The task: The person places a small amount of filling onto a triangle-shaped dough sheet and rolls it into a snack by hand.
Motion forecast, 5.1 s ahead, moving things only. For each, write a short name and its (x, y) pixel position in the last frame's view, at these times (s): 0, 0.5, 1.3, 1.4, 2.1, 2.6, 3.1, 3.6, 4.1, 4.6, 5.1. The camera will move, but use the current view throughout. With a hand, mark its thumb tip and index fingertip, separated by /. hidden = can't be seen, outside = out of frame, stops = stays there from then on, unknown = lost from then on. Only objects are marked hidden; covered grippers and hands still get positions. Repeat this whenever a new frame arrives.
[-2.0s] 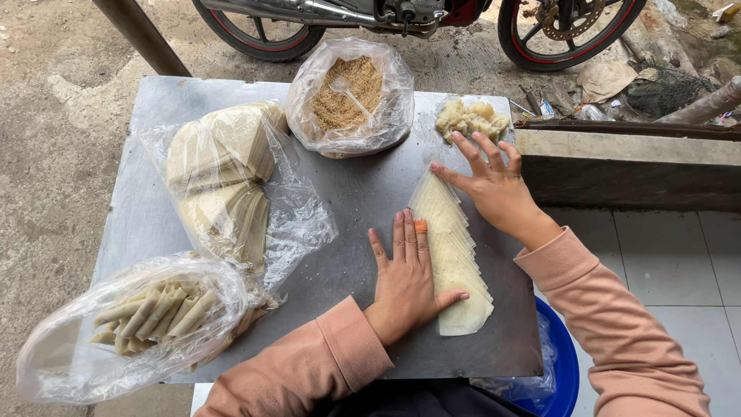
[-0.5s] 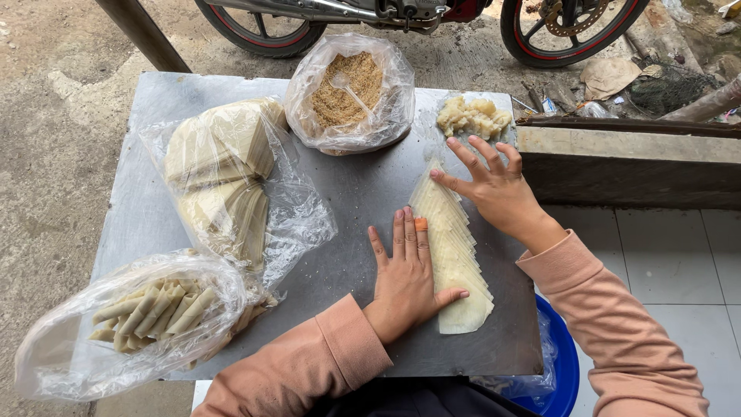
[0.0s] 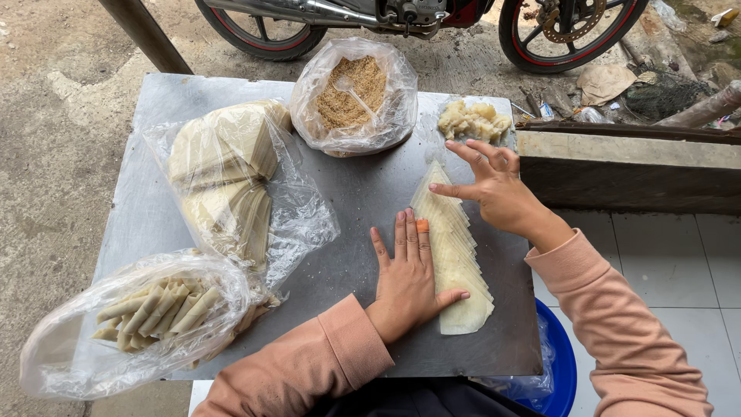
triangular dough sheet: (461, 310) (461, 310) (461, 310) (461, 310) (458, 321) (460, 299) (501, 270) (371, 306) stops
left hand: (470, 295)/(417, 221) (470, 294)/(416, 222) (463, 310)/(414, 226) (456, 316)/(413, 227) (447, 308)/(417, 240) (436, 329)/(436, 281) (437, 319)/(440, 278) (357, 287)/(342, 257) (356, 306)/(345, 270) (355, 311)/(342, 273) (354, 314)/(341, 276)
right hand: (486, 187)/(435, 194) (485, 162)/(436, 159) (504, 298)/(474, 302) (499, 313)/(466, 310) (457, 352)/(464, 330) (474, 309)/(474, 306) (520, 256)/(516, 249) (362, 291)/(373, 265) (368, 114)/(389, 106) (368, 75)/(369, 69) (349, 73)/(353, 69)

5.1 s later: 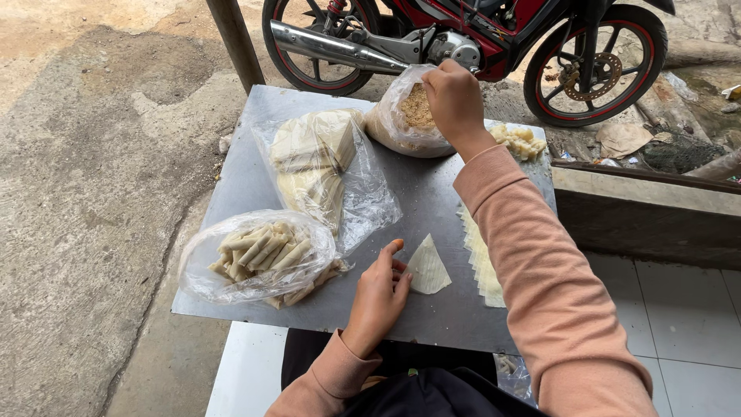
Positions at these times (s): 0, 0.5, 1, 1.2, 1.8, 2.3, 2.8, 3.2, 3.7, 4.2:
small clear plastic spoon: hidden hidden hidden hidden (436, 98) (469, 124) (448, 258) (445, 267) (484, 228) (421, 108)
right hand: (421, 82)/(424, 79) (430, 71)/(439, 78) (429, 79)/(429, 91) (441, 69)/(440, 84) (461, 69)/(450, 86) (518, 106)/(500, 120) (481, 247)/(466, 250) (474, 276)/(464, 269) (531, 233)/(513, 230) (444, 147)/(454, 116)

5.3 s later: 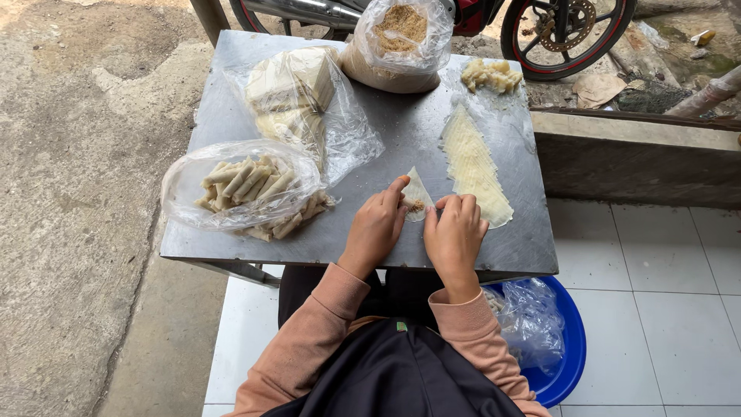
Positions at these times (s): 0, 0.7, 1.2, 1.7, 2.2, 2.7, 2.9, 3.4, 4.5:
left hand: (405, 208)/(405, 177) (406, 207)/(406, 176) (406, 206)/(407, 180) (404, 212)/(410, 190) (406, 212)/(413, 187) (407, 208)/(419, 184) (409, 209)/(421, 187) (408, 208)/(419, 189) (409, 199)/(410, 183)
right hand: (429, 210)/(441, 207) (420, 207)/(429, 196) (415, 209)/(414, 202) (411, 225)/(412, 204) (413, 212)/(412, 204) (409, 219)/(415, 204) (413, 213)/(417, 203) (415, 211)/(419, 202) (418, 200)/(421, 200)

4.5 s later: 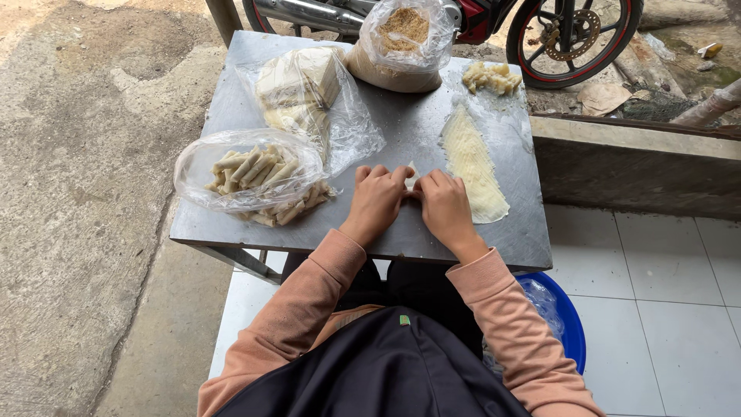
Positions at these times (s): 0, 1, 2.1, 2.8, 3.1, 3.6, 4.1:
triangular dough sheet: (412, 185) (409, 181) (411, 178) (408, 168) (408, 158) hidden hidden
triangular dough sheet: (489, 204) (489, 204) (489, 204) (489, 204) (480, 200) (502, 178) (415, 166)
left hand: (407, 188)/(409, 173) (403, 180)/(404, 162) (403, 172)/(390, 144) (411, 175)/(409, 149) (408, 161)/(404, 139) (281, 169)/(255, 139) (321, 186)/(304, 153)
right hand: (416, 190)/(418, 189) (412, 190)/(418, 182) (414, 170)/(423, 169) (465, 171)/(471, 165) (468, 223)/(474, 215) (519, 165)/(518, 164) (406, 177)/(403, 173)

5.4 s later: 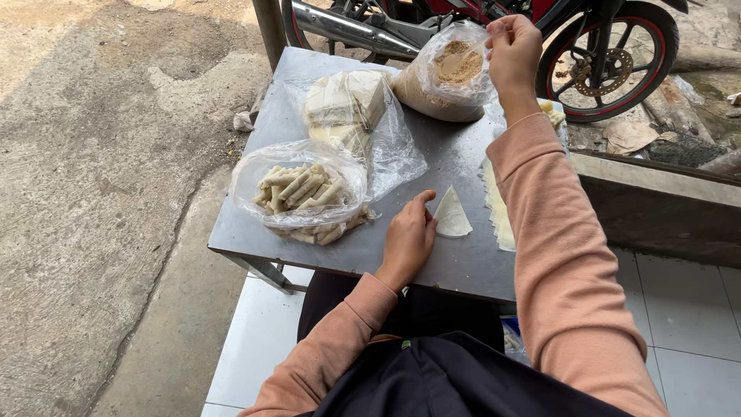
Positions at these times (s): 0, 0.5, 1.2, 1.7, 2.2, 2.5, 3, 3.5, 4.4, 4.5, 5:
small clear plastic spoon: (475, 50) (469, 62) (472, 62) (473, 70) (497, 108) (475, 208) (470, 214) (508, 179) hidden hidden hidden
right hand: (493, 14)/(485, 25) (481, 19)/(476, 36) (495, 14)/(483, 27) (512, 43)/(501, 44) (543, 97)/(535, 93) (508, 197)/(501, 194) (495, 209)/(491, 210) (543, 177)/(539, 175) (461, 227)/(471, 223) (461, 227)/(469, 224) (452, 222)/(457, 210)

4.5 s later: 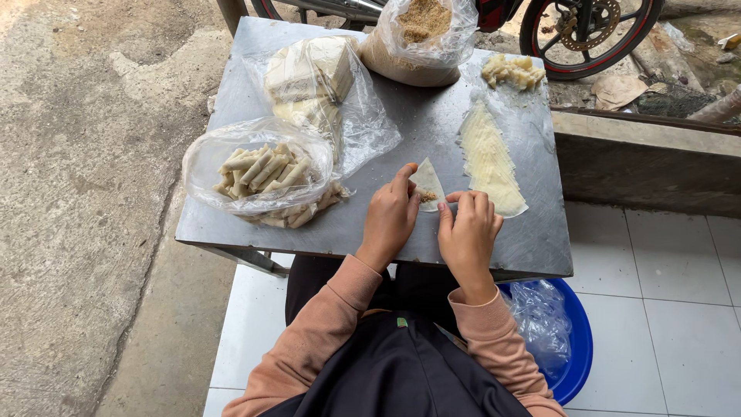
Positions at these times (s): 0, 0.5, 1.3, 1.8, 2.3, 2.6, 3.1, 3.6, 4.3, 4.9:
triangular dough sheet: (427, 190) (427, 186) (423, 186) (425, 186) (420, 184) (420, 178) (421, 181) (423, 178) (423, 175) (421, 173)
left hand: (418, 195)/(412, 165) (419, 196)/(415, 167) (414, 204)/(422, 181) (418, 206)/(422, 181) (417, 195)/(417, 176) (425, 192)/(409, 165) (414, 185)/(422, 168) (418, 183)/(412, 156) (418, 179)/(408, 160) (417, 176)/(411, 160)
right hand: (440, 205)/(448, 200) (430, 200)/(434, 186) (424, 204)/(420, 195) (427, 198)/(424, 196) (427, 192)/(428, 191) (422, 187)/(429, 182) (429, 190)/(427, 187) (422, 189)/(432, 185) (426, 179)/(433, 180) (425, 176)/(430, 174)

